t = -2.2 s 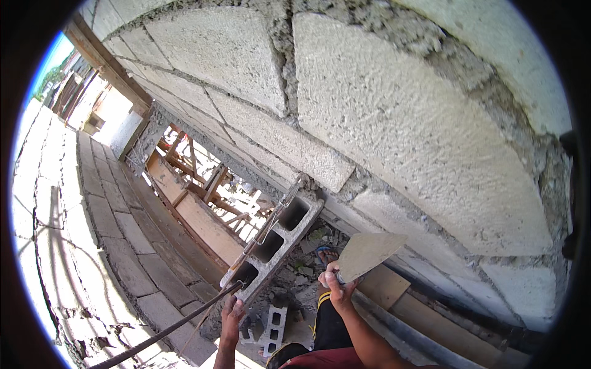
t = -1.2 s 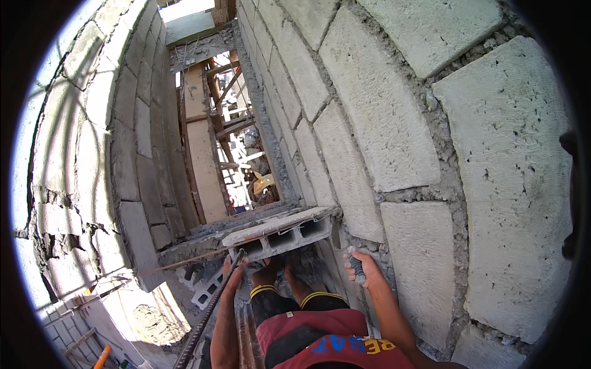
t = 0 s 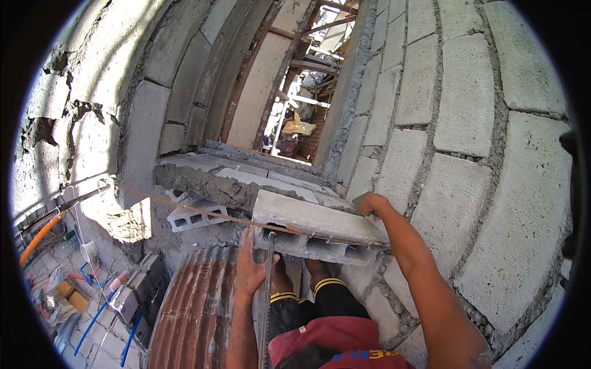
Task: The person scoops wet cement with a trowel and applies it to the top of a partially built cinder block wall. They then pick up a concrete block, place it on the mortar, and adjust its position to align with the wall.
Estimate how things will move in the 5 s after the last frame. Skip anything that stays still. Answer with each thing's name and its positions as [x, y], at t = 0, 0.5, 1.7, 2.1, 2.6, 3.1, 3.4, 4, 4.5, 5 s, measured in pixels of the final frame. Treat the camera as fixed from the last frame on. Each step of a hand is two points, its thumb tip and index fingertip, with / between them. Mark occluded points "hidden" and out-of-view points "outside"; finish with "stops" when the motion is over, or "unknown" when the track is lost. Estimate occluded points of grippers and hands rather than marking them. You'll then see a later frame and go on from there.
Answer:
metal masonry trowel: [363, 202] [341, 200] [292, 187] [326, 198] [353, 243] [379, 263] [346, 287] [361, 282] [373, 311] [339, 287]
left hand: [279, 257]/[250, 230] [281, 259]/[253, 230] [280, 260]/[254, 231] [276, 260]/[251, 229] [264, 251]/[254, 219] [259, 244]/[260, 223] [259, 245]/[260, 223] [260, 244]/[257, 221] [262, 241]/[256, 222] [234, 266]/[219, 265]
right hand: [365, 212]/[367, 213] [349, 213]/[354, 213] [320, 193]/[311, 190] [354, 204]/[346, 201] [364, 295]/[365, 269] [361, 301]/[377, 292] [334, 307]/[346, 300] [337, 305]/[351, 302] [355, 316]/[364, 311] [338, 299]/[341, 289]

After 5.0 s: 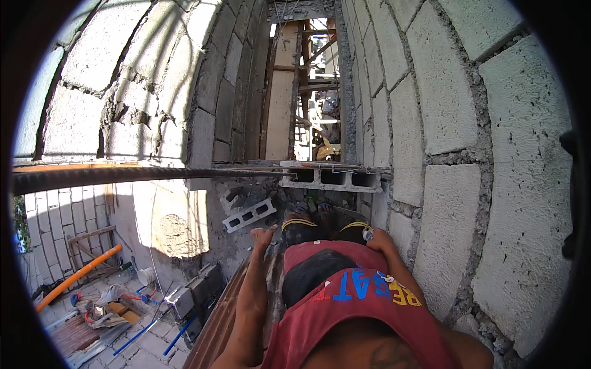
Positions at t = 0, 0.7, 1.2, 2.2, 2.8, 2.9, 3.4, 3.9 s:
metal masonry trowel: [368, 234] [339, 210] [268, 211] hidden hidden hidden hidden [301, 222]
gray three-hole concrete block: [249, 215] [249, 215] [249, 215] [249, 215] [251, 225] [253, 227] [255, 226] [248, 222]
left hand: [276, 226]/[265, 233] [285, 256]/[277, 252] [252, 255]/[247, 253] [226, 232]/[225, 226] [233, 235]/[233, 236] [236, 234]/[239, 237] [229, 223]/[236, 224] [227, 223]/[227, 221]
right hand: [367, 241]/[370, 234] [358, 227]/[355, 216] [277, 227]/[280, 221] [291, 224]/[297, 224] [277, 210]/[283, 210] [278, 213]/[283, 215] [278, 204]/[282, 208] [271, 229]/[280, 229]

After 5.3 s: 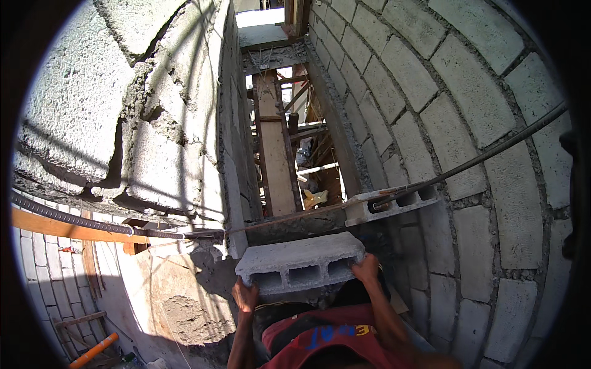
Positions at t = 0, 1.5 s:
gray three-hole concrete block: [300, 263] [292, 238]
left hand: [255, 281]/[245, 278] [250, 254]/[235, 255]
right hand: [351, 263]/[359, 259] [344, 227]/[352, 224]

